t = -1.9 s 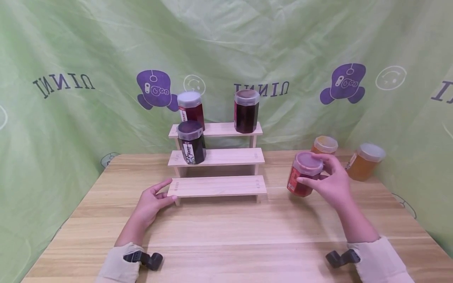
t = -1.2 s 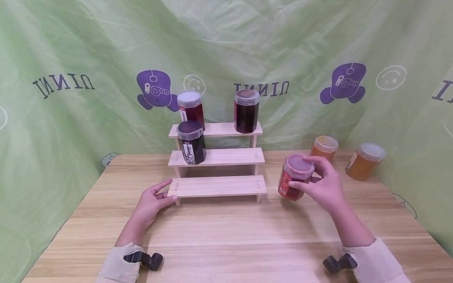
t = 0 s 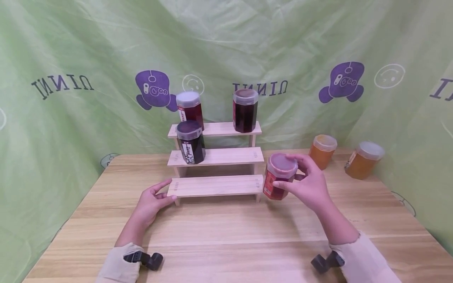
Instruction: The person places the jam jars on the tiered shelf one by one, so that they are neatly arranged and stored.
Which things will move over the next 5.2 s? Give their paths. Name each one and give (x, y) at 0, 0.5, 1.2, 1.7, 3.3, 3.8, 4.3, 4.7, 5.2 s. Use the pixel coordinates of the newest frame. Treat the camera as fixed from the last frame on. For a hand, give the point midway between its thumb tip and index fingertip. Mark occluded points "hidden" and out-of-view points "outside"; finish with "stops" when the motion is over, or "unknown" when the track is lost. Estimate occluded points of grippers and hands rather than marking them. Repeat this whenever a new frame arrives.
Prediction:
red jam jar with red label: (280, 176) (274, 167) (264, 151) (257, 148) (249, 140) stops
right hand: (282, 170) (276, 161) (265, 142) (257, 140) (249, 132) (259, 135) (266, 144) (274, 149) (288, 151)

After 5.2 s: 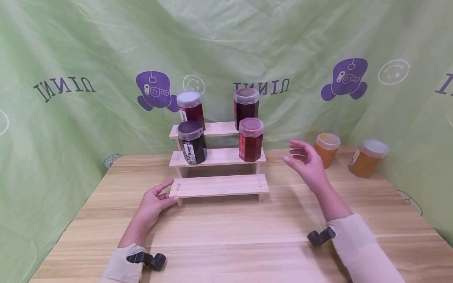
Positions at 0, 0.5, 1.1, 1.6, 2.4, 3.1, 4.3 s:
right hand: (290, 150) (306, 147) (322, 145) (333, 143) (338, 143) (333, 142) (329, 145)

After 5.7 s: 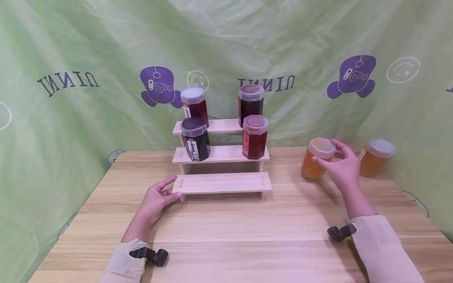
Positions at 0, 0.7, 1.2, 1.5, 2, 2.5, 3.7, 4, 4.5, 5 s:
orange jam jar: (318, 159) (313, 160) (311, 162) (310, 163) (308, 166) (304, 168) (289, 173) (281, 172) (271, 172) (259, 172)
right hand: (327, 148) (323, 149) (320, 152) (319, 153) (316, 156) (312, 159) (296, 164) (289, 164) (277, 163) (264, 162)

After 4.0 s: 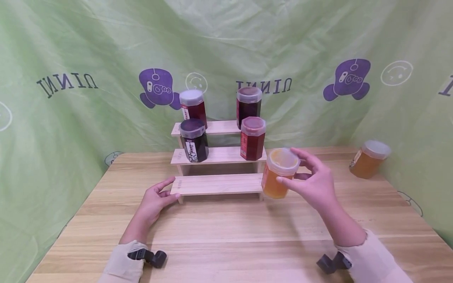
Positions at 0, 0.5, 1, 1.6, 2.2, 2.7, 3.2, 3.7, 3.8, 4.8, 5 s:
orange jam jar: (279, 173) (269, 173) (257, 173) (244, 173) (229, 176) (217, 177) (207, 176) (202, 174) (201, 173) (194, 172) (193, 172)
right hand: (286, 165) (275, 163) (262, 163) (247, 163) (231, 167) (217, 168) (206, 167) (201, 166) (200, 165) (192, 164) (192, 164)

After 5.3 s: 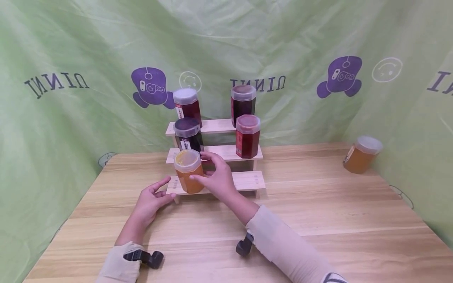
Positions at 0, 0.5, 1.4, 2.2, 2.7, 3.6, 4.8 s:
right hand: (194, 165) (204, 167) (225, 171) (256, 167) (276, 158) (302, 148) (334, 143)

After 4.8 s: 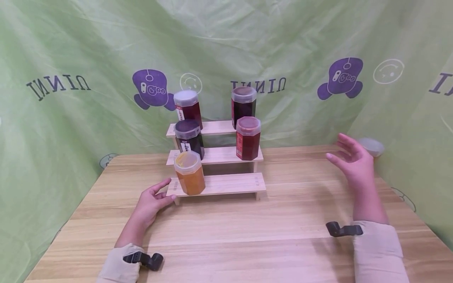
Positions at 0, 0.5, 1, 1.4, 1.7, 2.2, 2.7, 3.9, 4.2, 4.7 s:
orange jam jar: (369, 151) (369, 151) (369, 151) (369, 151) (369, 151) (369, 151) (365, 158) (358, 161) (355, 162) (351, 163)
right hand: (335, 145) (349, 147) (359, 151) (366, 153) (373, 155) (379, 154) (375, 149) (366, 150) (363, 151) (359, 151)

